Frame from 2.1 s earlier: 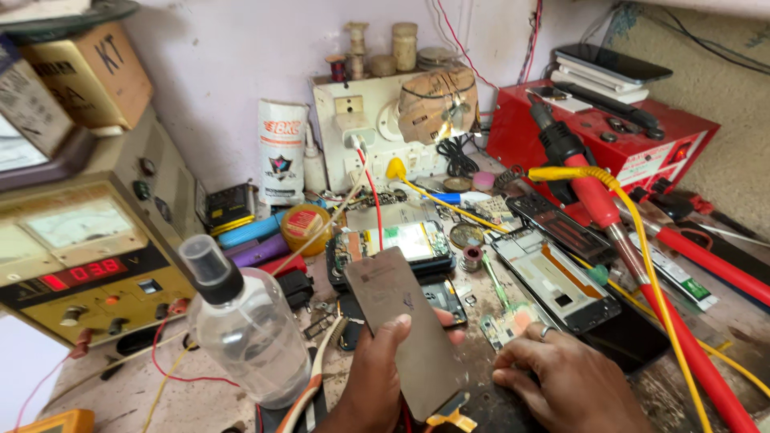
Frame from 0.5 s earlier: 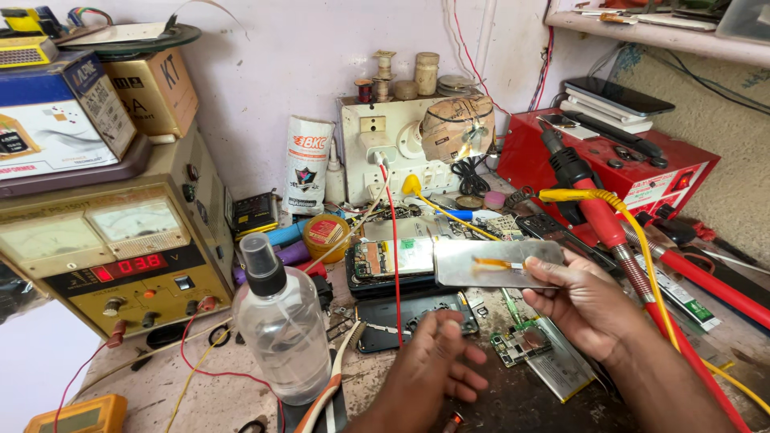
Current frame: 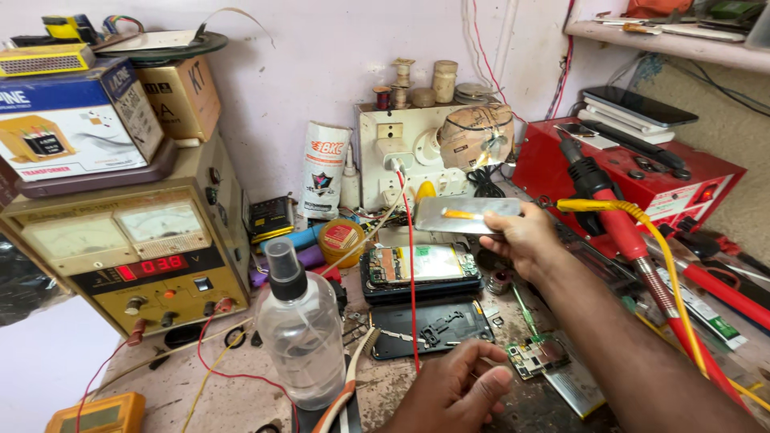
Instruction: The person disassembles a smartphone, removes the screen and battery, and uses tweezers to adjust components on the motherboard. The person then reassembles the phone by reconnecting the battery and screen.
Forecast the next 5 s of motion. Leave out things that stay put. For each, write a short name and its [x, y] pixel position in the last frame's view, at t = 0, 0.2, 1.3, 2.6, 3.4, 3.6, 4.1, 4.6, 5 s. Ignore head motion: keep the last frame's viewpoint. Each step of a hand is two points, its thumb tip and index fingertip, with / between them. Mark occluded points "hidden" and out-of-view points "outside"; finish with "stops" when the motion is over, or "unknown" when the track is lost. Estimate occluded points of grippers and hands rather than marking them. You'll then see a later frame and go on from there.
silver-backed display panel with orange flex cable: [467, 215] [445, 224] [420, 228] [419, 235] stops
phone chassis with orange ribbon cable: [607, 290] [607, 290] [607, 290] [525, 424] [511, 409] [516, 409] [524, 394] [526, 386] [527, 380]
green phone motherboard with copper shield: [538, 355] [538, 355] [538, 355] [538, 355] [516, 355] [507, 323] [482, 342] [490, 347] [494, 345]
left hand: [504, 373]/[504, 370] [507, 374]/[503, 370] [513, 376]/[508, 367] [480, 367]/[487, 352] [459, 378]/[477, 328] [464, 385]/[471, 321] [475, 387]/[470, 316] [479, 379]/[471, 314] [477, 373]/[464, 299]
right hand: [487, 216]/[493, 209] [458, 217]/[465, 210] [444, 232]/[454, 212] [576, 432]/[585, 393] [529, 351]/[534, 301] [528, 326]/[518, 295] [510, 335]/[498, 324] [512, 329]/[499, 323] [516, 328]/[500, 322]

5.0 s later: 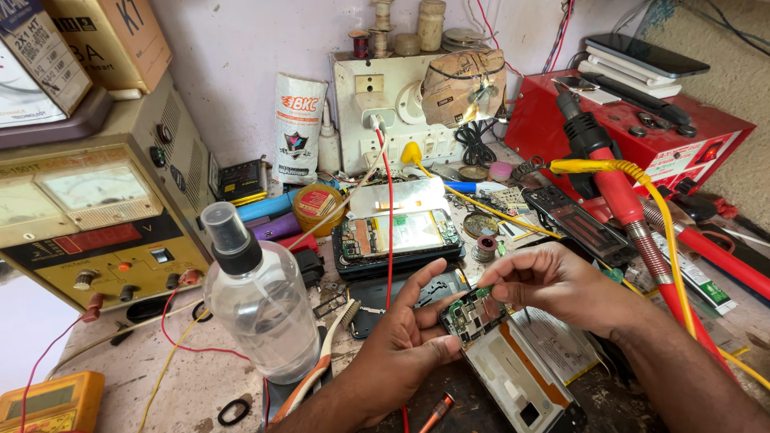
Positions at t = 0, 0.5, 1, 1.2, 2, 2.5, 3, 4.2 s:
phone chassis with orange ribbon cable: [510, 367] [510, 359] [503, 369] [500, 368] [495, 373] [499, 372] [495, 378] [484, 376]
green phone motherboard with copper shield: [475, 313] [476, 309] [471, 313] [472, 315] [470, 320] [469, 317] [470, 321] [455, 317]
left hand: [456, 345]/[444, 267] [458, 337]/[444, 268] [456, 326]/[431, 271] [454, 324]/[436, 271] [450, 324]/[433, 268] [449, 325]/[444, 275] [451, 324]/[442, 275] [467, 332]/[457, 291]
right hand: [500, 295]/[483, 289] [497, 287]/[481, 282] [490, 294]/[482, 288] [488, 293]/[485, 290] [487, 297]/[486, 296] [487, 295]/[485, 293] [492, 302]/[490, 302] [493, 310]/[473, 292]

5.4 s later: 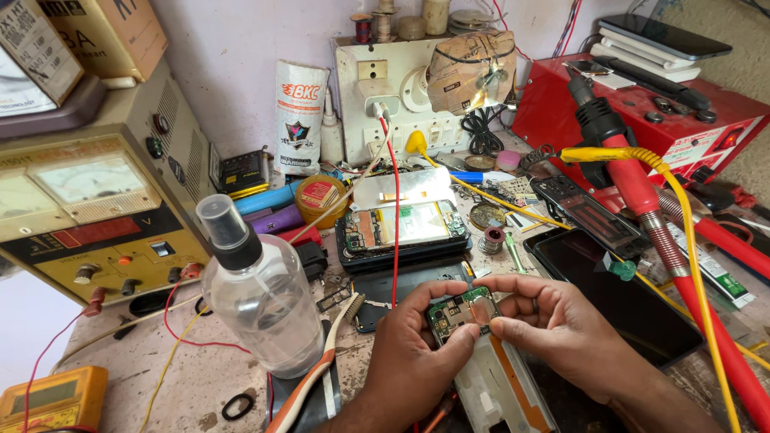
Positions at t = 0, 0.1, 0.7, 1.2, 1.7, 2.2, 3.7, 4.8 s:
phone chassis with orange ribbon cable: [491, 373] [488, 373] [505, 369] [515, 345] [481, 314] [470, 315] [531, 394] [494, 424]
green phone motherboard with copper shield: [462, 314] [459, 314] [485, 313] [477, 296] [432, 278] [421, 288] [479, 366] [434, 421]
copper-coloured precision screwdriver: [442, 413] [442, 413] [442, 413] [442, 413] [526, 344] [576, 303] [570, 298] [570, 298]
left hand: [472, 331]/[465, 294] [470, 328]/[464, 291] [469, 304]/[478, 304] [487, 318]/[483, 291] [439, 292]/[430, 276] [428, 295]/[430, 268] [495, 410]/[477, 320] outside/[440, 413]
right hand: [497, 324]/[475, 286] [498, 321]/[475, 287] [519, 289]/[495, 293] [508, 286]/[492, 276] outside/[444, 428] [596, 347]/[595, 332] [637, 408]/[604, 370] [558, 361]/[584, 343]

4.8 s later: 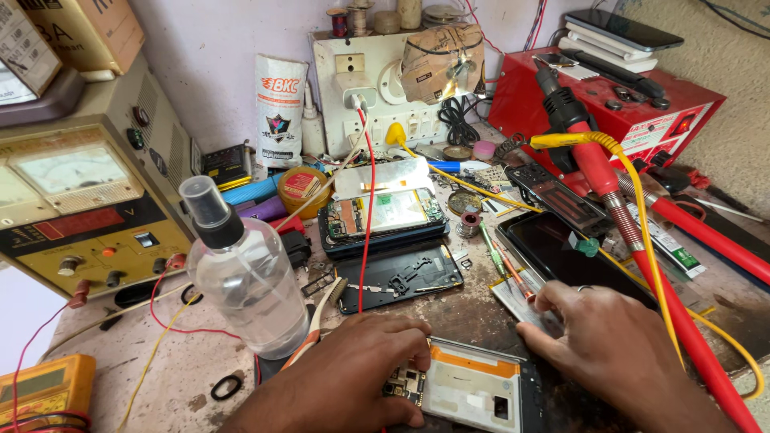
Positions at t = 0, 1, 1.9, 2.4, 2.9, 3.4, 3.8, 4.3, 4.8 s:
phone chassis with orange ribbon cable: [463, 385] [461, 381] [461, 381] [461, 381] [461, 381] [461, 381] [461, 381] [469, 379] [468, 342]
silver phone battery with yellow edges: [527, 303] [453, 292] [444, 288] [444, 279] [450, 290] [453, 290] [498, 259] [553, 235] [557, 232]
left hand: [412, 429]/[413, 377] [447, 300]/[434, 303] [427, 265]/[441, 272] [443, 292]/[446, 276] [454, 313]/[458, 294] [443, 300]/[446, 280] [451, 301]/[411, 229] [455, 403]/[460, 318] [471, 383]/[450, 302]
right hand: [525, 329]/[549, 312] [469, 299]/[461, 290] [460, 315]/[448, 308] [497, 285]/[503, 280] [472, 289]/[462, 273] [476, 282]/[466, 282] [525, 259]/[520, 249] [573, 247]/[568, 228] [590, 283]/[590, 264]

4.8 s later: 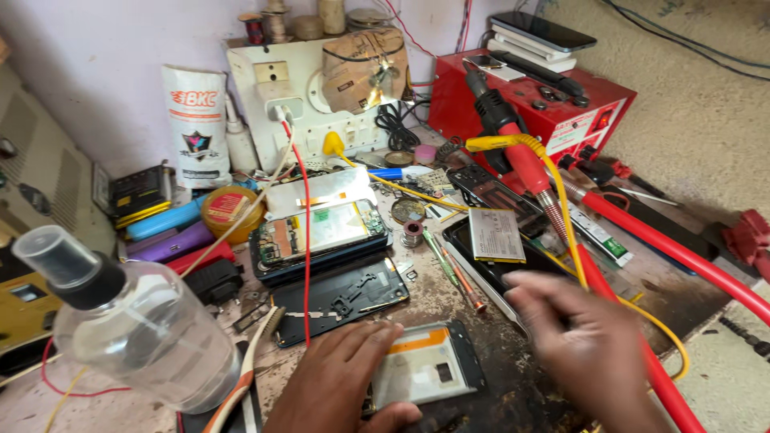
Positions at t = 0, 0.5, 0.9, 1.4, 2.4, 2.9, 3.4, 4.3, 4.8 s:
phone chassis with orange ribbon cable: [415, 367] [413, 362] [409, 364] [411, 368] [400, 375] [404, 374] [406, 371] stops
green phone motherboard with copper shield: hidden hidden hidden [356, 392] [336, 396] [338, 398] [346, 394] [338, 396] [342, 385]
white phone battery with yellow edges: [616, 283] [624, 281] [638, 263] [620, 308] [620, 308] [620, 308] [620, 308] [620, 308] hidden
left hand: [419, 414]/[393, 326] [417, 413]/[390, 318] [413, 416]/[390, 315] outside/[389, 323] outside/[342, 351] outside/[347, 370] outside/[360, 370] outside/[345, 362] outside/[311, 403]
right hand: [527, 292]/[526, 271] [614, 294]/[625, 278] [660, 258]/[661, 253] [633, 259]/[649, 248] [485, 320]/[505, 315] [482, 319]/[501, 314] [481, 354]/[471, 333] [482, 355]/[475, 341] [493, 358]/[482, 342]

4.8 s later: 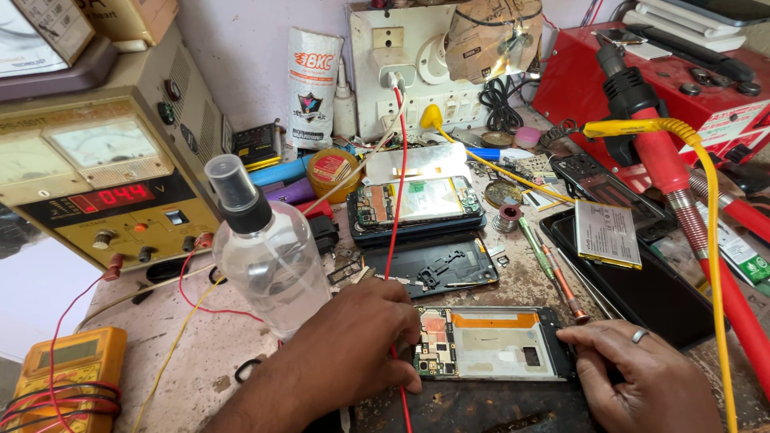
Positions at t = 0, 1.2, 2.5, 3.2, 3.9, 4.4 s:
phone chassis with orange ribbon cable: [491, 344] [493, 346] [524, 328] [515, 354] [496, 338] [496, 341]
green phone motherboard with copper shield: [434, 343] [439, 340] [475, 294] [464, 317] [482, 282] [484, 286]
left hand: [413, 394]/[400, 353] [428, 388]/[416, 334] [455, 306]/[449, 274] [468, 324]/[483, 298] [459, 310]/[473, 271] [462, 314]/[472, 270]
right hand: [582, 355]/[571, 336] [579, 358]/[567, 335] [538, 391]/[566, 329] [491, 289]/[481, 286] [534, 279]/[529, 256] [538, 286]/[529, 264]

